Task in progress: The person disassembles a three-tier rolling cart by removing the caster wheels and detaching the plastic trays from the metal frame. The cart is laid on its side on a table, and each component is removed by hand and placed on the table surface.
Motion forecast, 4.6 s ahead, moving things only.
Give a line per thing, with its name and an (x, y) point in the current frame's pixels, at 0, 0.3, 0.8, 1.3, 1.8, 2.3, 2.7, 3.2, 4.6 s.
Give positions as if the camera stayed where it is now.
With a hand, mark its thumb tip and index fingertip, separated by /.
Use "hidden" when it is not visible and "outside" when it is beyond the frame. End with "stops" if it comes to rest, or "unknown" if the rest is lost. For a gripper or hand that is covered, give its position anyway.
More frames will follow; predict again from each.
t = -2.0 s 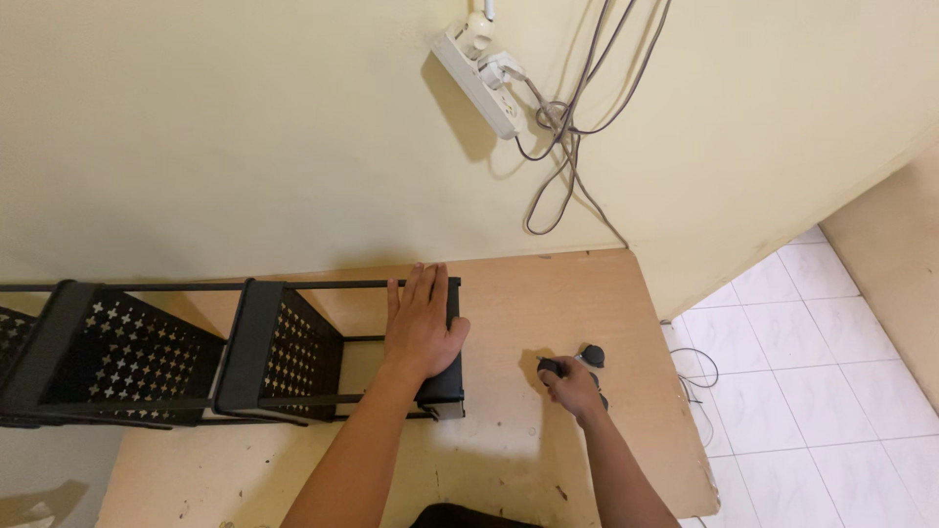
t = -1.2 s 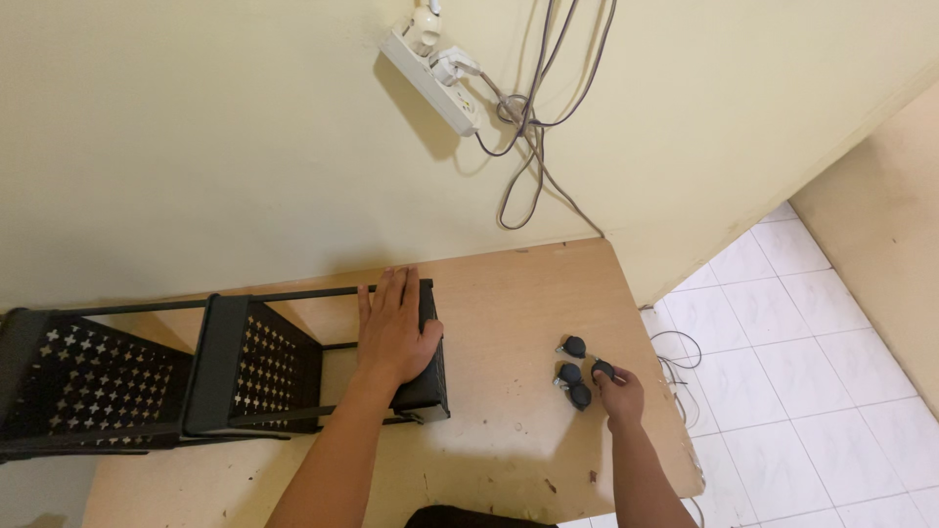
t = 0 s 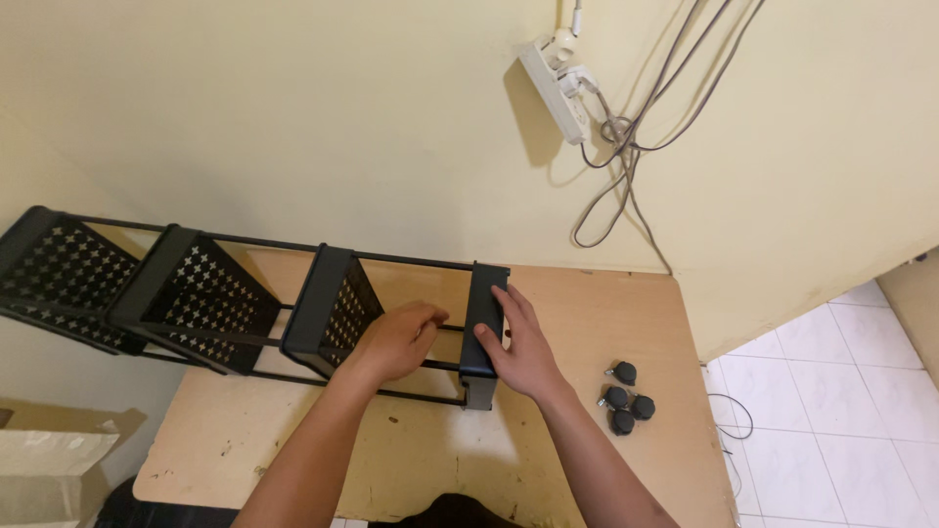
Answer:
black tiered cart frame with trays: (261, 305) (255, 323) (251, 321) (246, 326) (241, 326) (245, 324) (246, 330) (244, 344) (244, 372)
left hand: (431, 323)/(440, 316) (425, 382)/(412, 379) (437, 384)/(409, 375) (447, 388)/(433, 380) (453, 386)/(437, 377) (457, 383)/(436, 374) (462, 384)/(436, 376) (470, 380)/(443, 375) (476, 375)/(451, 376)
right hand: (480, 326)/(498, 287) (464, 326)/(480, 288) (470, 317)/(474, 281) (464, 313)/(472, 285) (466, 308)/(470, 281) (468, 307)/(472, 280) (465, 307)/(470, 279) (466, 304)/(469, 275) (466, 307)/(462, 275)

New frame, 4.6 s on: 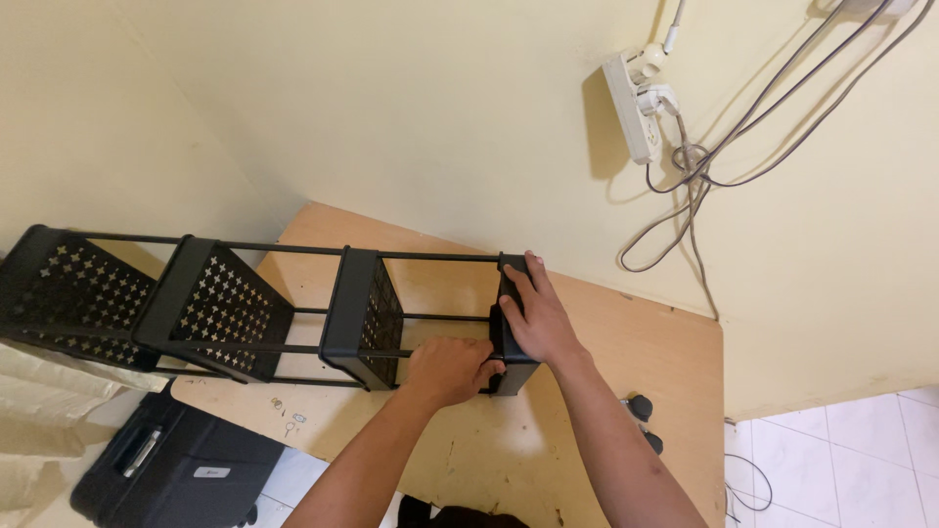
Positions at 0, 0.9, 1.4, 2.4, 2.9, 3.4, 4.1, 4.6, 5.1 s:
left hand: (502, 367)/(477, 362) (509, 364)/(481, 360) (510, 363)/(481, 361) (516, 365)/(480, 362) (517, 366)/(477, 364) (514, 367)/(477, 363) (518, 379)/(480, 368) (513, 382)/(482, 371) (509, 364)/(496, 342)

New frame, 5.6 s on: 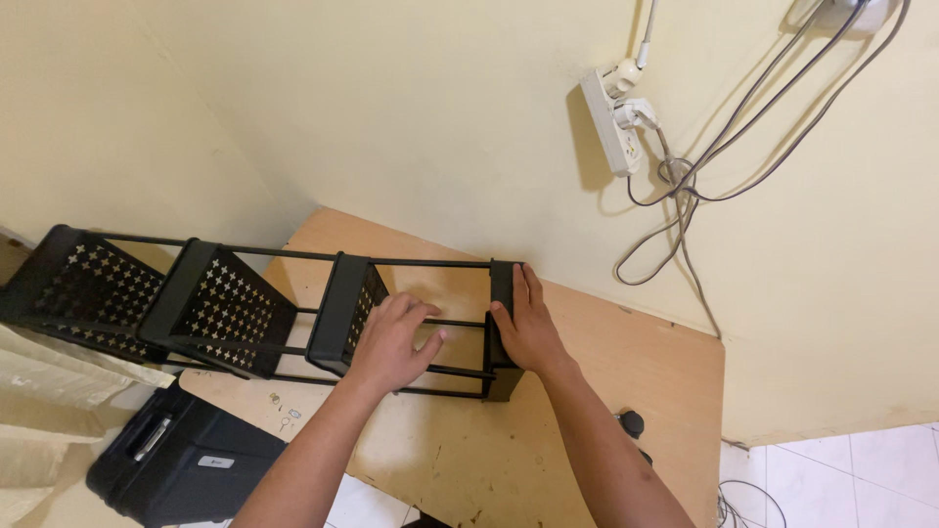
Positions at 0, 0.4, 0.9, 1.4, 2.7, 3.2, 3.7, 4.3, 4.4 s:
left hand: (441, 335)/(435, 314) (452, 293)/(443, 259) (482, 271)/(470, 272) (496, 271)/(477, 287) (479, 271)/(473, 288) (479, 271)/(471, 287) (496, 279)/(470, 286) (495, 251)/(467, 295) (490, 243)/(470, 294)
right hand: (496, 304)/(520, 268) (501, 303)/(521, 268) (510, 281)/(516, 265) (514, 273)/(521, 261) (494, 288)/(526, 262) (496, 288)/(528, 263) (495, 291)/(528, 265) stops

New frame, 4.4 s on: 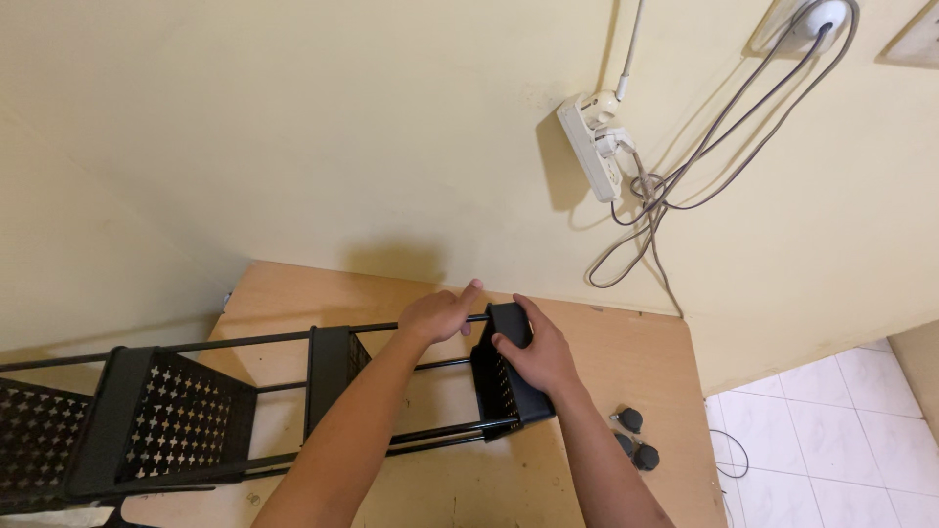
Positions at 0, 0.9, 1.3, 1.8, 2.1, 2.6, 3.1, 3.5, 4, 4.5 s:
black tiered cart frame with trays: (252, 408) (260, 417) (260, 417) (260, 417) (260, 417) (267, 397) (272, 417) (294, 430) (314, 403) (313, 405)
left hand: (478, 283)/(463, 337) (251, 434)/(251, 438) (256, 520)/(255, 520) (214, 495)/(214, 510) (165, 489)/(184, 473) (193, 453)/(207, 436) (210, 447)/(217, 439) (222, 437)/(209, 418) (233, 399)/(226, 392) (225, 398)/(227, 390)
right hand: (496, 340)/(520, 295) (560, 367)/(547, 347) (546, 447)/(534, 445) (456, 468)/(453, 456) (397, 465)/(405, 433) (364, 462)/(393, 412) (369, 437)/(398, 393) (368, 420)/(392, 383) (374, 394)/(402, 358) (384, 405)/(396, 371)

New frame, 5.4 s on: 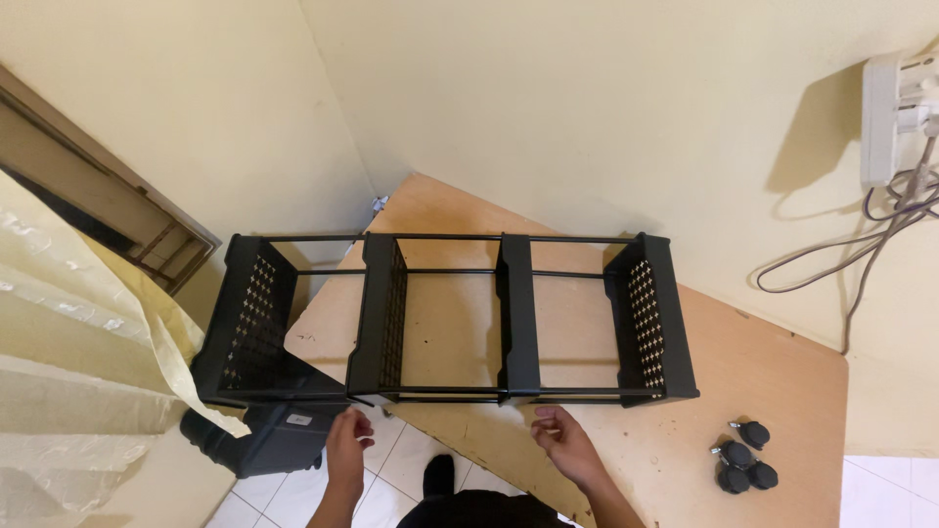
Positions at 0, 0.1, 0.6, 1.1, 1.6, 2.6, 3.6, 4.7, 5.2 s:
black tiered cart frame with trays: (448, 317) (448, 317) (453, 316) (444, 323) (435, 328) (429, 287) (427, 284) (431, 294) (424, 295)
left hand: (351, 410)/(364, 416) (332, 410)/(345, 402) (339, 396)/(356, 381) (320, 375)/(340, 347) (307, 306)/(327, 284) (372, 235)/(329, 212) (631, 353)/(625, 332) (661, 370)/(628, 360) (662, 377)/(628, 360)
right hand: (534, 429)/(537, 414) (525, 421)/(537, 400) (522, 413)/(551, 380) (529, 405)/(548, 361) (531, 372)/(545, 328) (513, 321)/(531, 274) (684, 307)/(687, 275) (684, 315)/(685, 279) (678, 317)/(683, 279)

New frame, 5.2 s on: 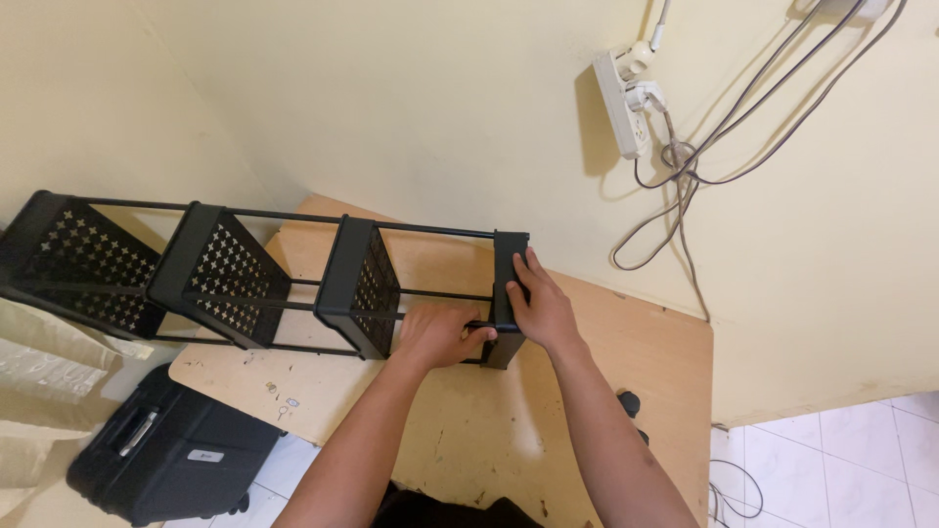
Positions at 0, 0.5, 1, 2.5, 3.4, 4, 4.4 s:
left hand: (495, 336)/(471, 328) (494, 338)/(472, 324) (493, 338)/(477, 326) (495, 345)/(476, 339) (492, 343)/(479, 332) (471, 275)/(469, 260) (480, 248)/(475, 233)

